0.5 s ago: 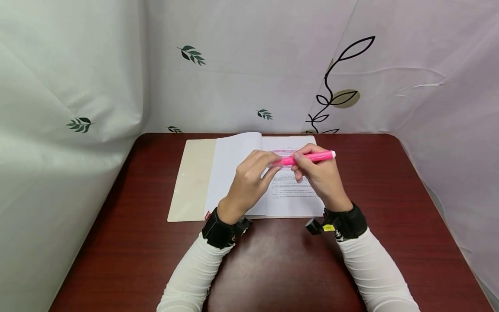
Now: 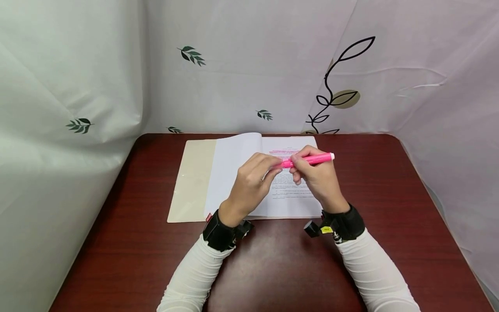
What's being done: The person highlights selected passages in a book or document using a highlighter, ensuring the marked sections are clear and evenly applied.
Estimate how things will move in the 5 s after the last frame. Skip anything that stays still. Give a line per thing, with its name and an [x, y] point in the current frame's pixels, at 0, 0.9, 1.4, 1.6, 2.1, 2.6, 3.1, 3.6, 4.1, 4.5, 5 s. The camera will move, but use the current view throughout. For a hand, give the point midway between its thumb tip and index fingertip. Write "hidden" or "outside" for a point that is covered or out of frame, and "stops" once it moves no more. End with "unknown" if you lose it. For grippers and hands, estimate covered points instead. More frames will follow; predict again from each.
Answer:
pink highlighter: [305, 160] [309, 160] [311, 151] [312, 150] [315, 147] [324, 141] [328, 136] [343, 135] [349, 138] [350, 146] [351, 158]
clear highlighter cap: [278, 166] [280, 166] [282, 166] [284, 165] [287, 165] [299, 161] [311, 162] [331, 160] [344, 162] [351, 168] [356, 177]
left hand: [279, 166] [282, 166] [285, 164] [286, 164] [287, 165] [275, 158] [265, 155] [239, 151] [217, 155] [200, 159] [188, 164]
right hand: [289, 161] [288, 160] [294, 153] [295, 150] [300, 146] [311, 137] [321, 131] [337, 131] [345, 135] [349, 141] [351, 154]

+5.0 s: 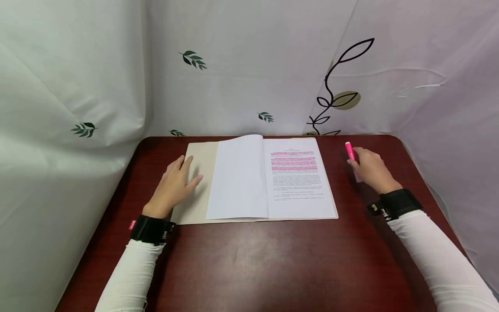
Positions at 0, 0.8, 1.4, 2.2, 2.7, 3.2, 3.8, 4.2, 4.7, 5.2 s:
left hand: [190, 166] [179, 173] [177, 176] [176, 174] [176, 174] [178, 172] [175, 173] [170, 174] [170, 168] [173, 162]
right hand: [352, 155] [354, 166] [355, 163] [336, 149] [328, 157] [327, 159] stops

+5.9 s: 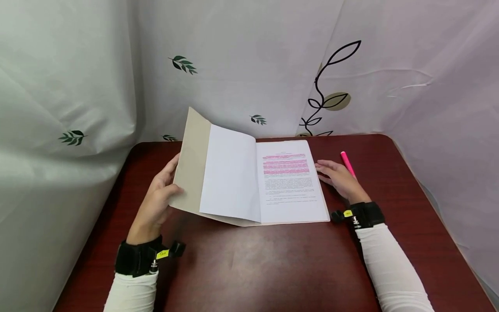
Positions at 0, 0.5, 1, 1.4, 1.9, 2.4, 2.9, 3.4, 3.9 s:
beige folder with printed pages: [257, 178] [258, 177] [259, 177] [260, 176] [266, 177] [273, 177] [275, 173] [279, 175] hidden
left hand: [177, 172] [185, 171] [196, 172] [203, 172] [226, 175] [248, 175] [275, 179] [304, 189] unknown

